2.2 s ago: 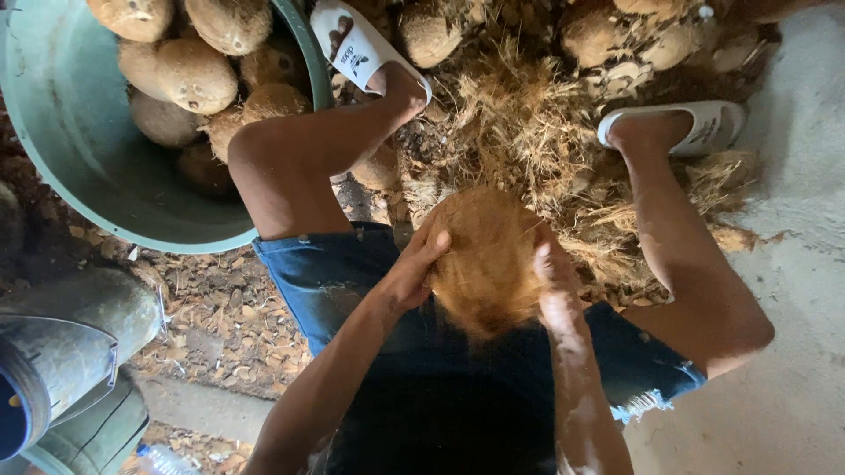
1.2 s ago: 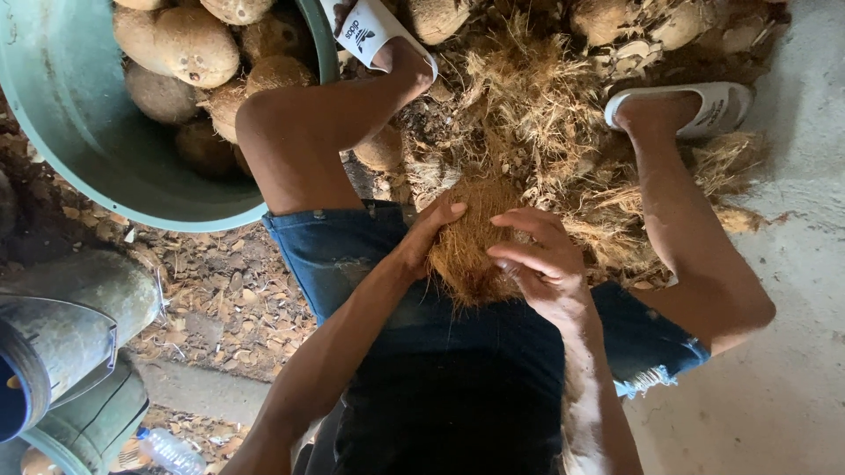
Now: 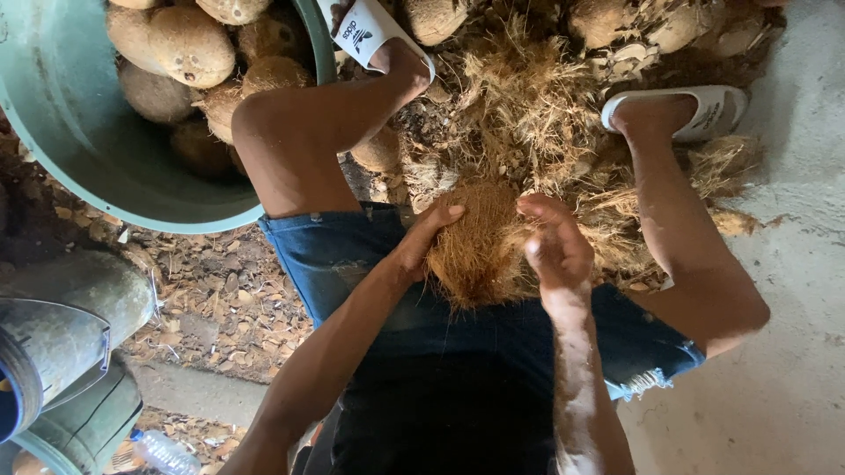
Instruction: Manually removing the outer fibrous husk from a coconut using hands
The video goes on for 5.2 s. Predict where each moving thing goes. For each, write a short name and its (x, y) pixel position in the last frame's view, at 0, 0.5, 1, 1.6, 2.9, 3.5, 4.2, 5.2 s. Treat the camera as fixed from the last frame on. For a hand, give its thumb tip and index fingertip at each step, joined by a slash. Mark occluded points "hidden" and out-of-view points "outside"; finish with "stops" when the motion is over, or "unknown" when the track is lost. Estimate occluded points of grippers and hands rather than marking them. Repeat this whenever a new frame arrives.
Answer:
long strip of husk fiber: hidden hidden (541, 217) (554, 218) (583, 199) (573, 204) (603, 170) (613, 161)
left hand: (481, 206)/(470, 185) (490, 202)/(481, 188) (473, 208)/(470, 192) (489, 203)/(495, 190) (487, 223)/(484, 188) (485, 233)/(482, 194) (467, 236)/(490, 192) (451, 205)/(503, 199)
right hand: (531, 234)/(534, 214) (508, 235)/(496, 229) (529, 216)/(514, 220) (545, 221)/(536, 208) (585, 185)/(565, 191) (525, 220)/(518, 214) (560, 185)/(545, 193) (543, 181)/(528, 194)

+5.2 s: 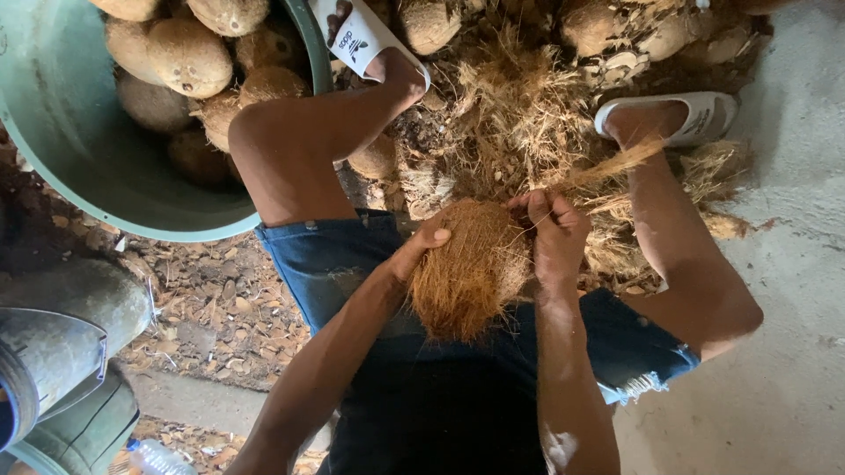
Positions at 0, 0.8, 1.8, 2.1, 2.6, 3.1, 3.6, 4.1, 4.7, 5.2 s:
fibrous brown coconut: (469, 267) (465, 266) (458, 263) (457, 266) (456, 256) (454, 234) (457, 243) (458, 239) (470, 209) (509, 237)
long strip of husk fiber: (601, 169) (605, 162) (550, 180) (578, 200) (725, 167) (681, 86) (596, 53) (544, 75) hidden hidden
left hand: (444, 213)/(496, 207) (444, 226)/(483, 210) (430, 209)/(469, 221) (429, 214)/(472, 227) (423, 223)/(465, 218) (417, 202)/(457, 202) (417, 200)/(458, 206) (419, 197)/(456, 206) (455, 159)/(480, 166) (450, 192)/(469, 170)
right hand: (533, 189)/(520, 202) (533, 217)/(531, 200) (552, 194)/(540, 197) (606, 182)/(610, 179) (679, 146)/(671, 145) (606, 91)/(585, 109) (560, 69)/(544, 91) (539, 84)/(529, 108) (532, 114)/(510, 135) (556, 220)/(531, 208)

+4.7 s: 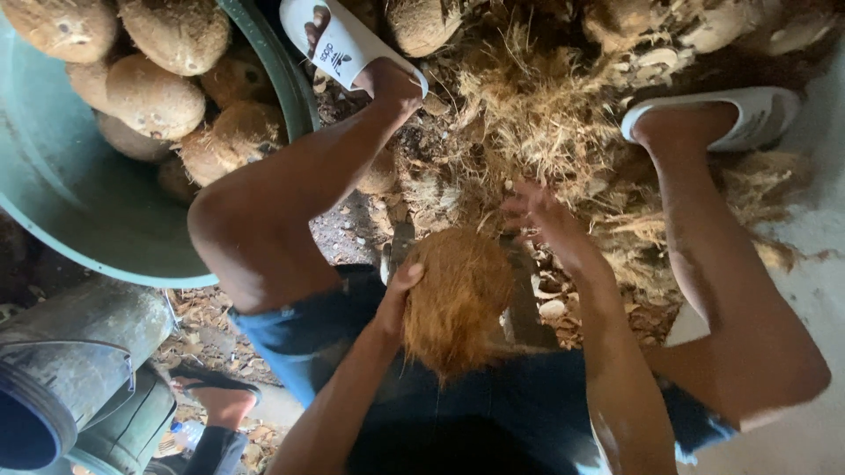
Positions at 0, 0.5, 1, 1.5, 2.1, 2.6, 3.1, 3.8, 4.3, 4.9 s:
fibrous brown coconut: (457, 294) (498, 336) (488, 365) (462, 352) (449, 340) (448, 340) (458, 331) (456, 340) (456, 354) (456, 362)
left hand: (436, 244)/(472, 232) (421, 317)/(451, 262) (434, 336)/(462, 280) (447, 311)/(471, 271) (445, 321)/(446, 269) (439, 319)/(451, 268) (437, 300)/(462, 265) (441, 323)/(454, 271) (452, 338)/(444, 272) (454, 355)/(438, 276)
right hand: (531, 181)/(510, 183) (554, 321)/(530, 281) (507, 351)/(503, 328) (504, 362)/(517, 297) (456, 370)/(448, 363) (477, 342)/(468, 336) (515, 327)/(499, 322) (442, 375)/(491, 366) (466, 335)/(494, 369) (495, 325)/(500, 357)

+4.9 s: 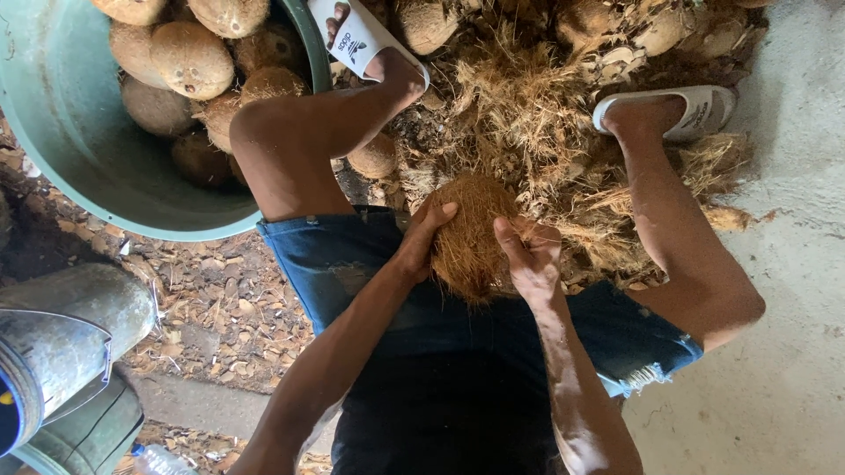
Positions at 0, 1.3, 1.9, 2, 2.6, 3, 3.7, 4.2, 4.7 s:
fibrous brown coconut: (473, 235) (470, 235) (465, 223) (466, 219) (468, 216) (471, 210) (464, 190) (469, 189) (467, 213)
small tuft of husk fiber: (523, 230) (575, 212) (733, 189) (727, 174) (637, 108) (597, 83) hidden hidden hidden
left hand: (478, 194)/(453, 176) (455, 189)/(473, 182) (433, 192)/(466, 183) (433, 189)/(463, 179) (445, 177)/(470, 182) (449, 167)/(469, 175) (437, 161)/(454, 165) (438, 160)/(452, 162) (433, 169)/(462, 172)
right hand: (502, 220)/(507, 253) (603, 196)/(576, 232) (752, 185)/(710, 208) (740, 179)/(701, 188) (623, 112)/(619, 114) (596, 86)/(588, 88) (523, 70)/(577, 70) (487, 91)/(532, 72) (518, 114)/(508, 121)

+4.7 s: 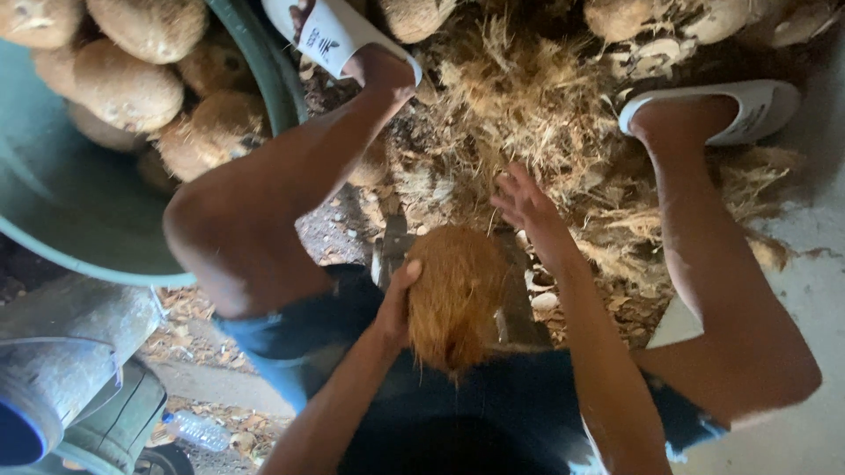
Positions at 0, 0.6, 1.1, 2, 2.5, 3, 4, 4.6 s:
fibrous brown coconut: (456, 293) (485, 339) (468, 331) (460, 365) (462, 349) (463, 356) (465, 354) (457, 385)
left hand: (415, 248)/(454, 230) (412, 293)/(456, 273) (437, 314)/(449, 264) (444, 349)/(452, 283) (449, 328)/(460, 274) (452, 340)/(450, 275) (455, 338)/(459, 275) (462, 385)/(455, 296)
right hand: (520, 187)/(512, 163) (549, 338)/(531, 261) (500, 389)/(512, 297) (474, 385)/(466, 377) (493, 360)/(480, 349) (528, 340)/(516, 319) (479, 345)/(503, 377) (503, 326)/(509, 359)

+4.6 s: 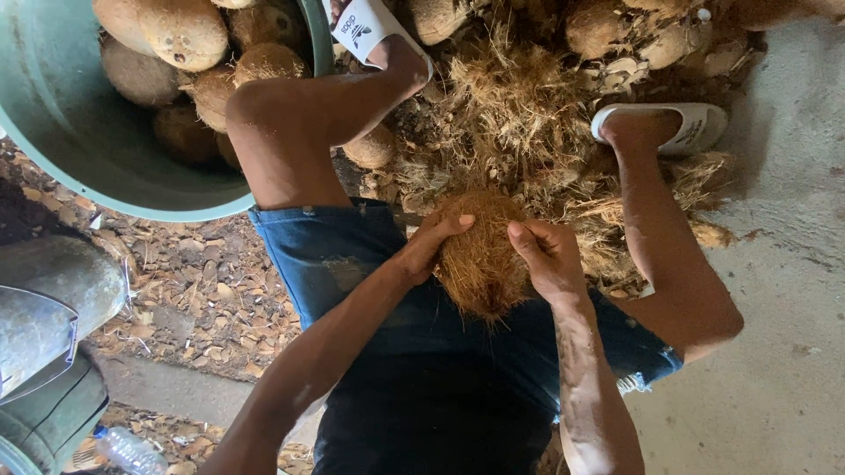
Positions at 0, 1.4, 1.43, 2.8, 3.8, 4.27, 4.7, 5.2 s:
fibrous brown coconut: (482, 252) (480, 262) (480, 262) (482, 273) (464, 245) (463, 258) (461, 241) (476, 214)
thick tuft of husk fiber: hidden (527, 233) (531, 232) (680, 135) (651, 46) (595, 60) (560, 83) (559, 87)
left hand: (498, 215)/(477, 193) (482, 228)/(485, 200) (481, 228)/(485, 200) (470, 251)/(491, 212) (434, 176)/(467, 183) (392, 166)/(423, 174) (419, 128)/(452, 143) (444, 121)/(479, 141)
right hand: (516, 222)/(518, 259) (493, 235)/(492, 219) (495, 233)/(493, 219) (646, 149)/(644, 155) (630, 54)/(621, 68) (584, 70)/(578, 69) (550, 90)/(545, 99) (556, 97)/(557, 107)

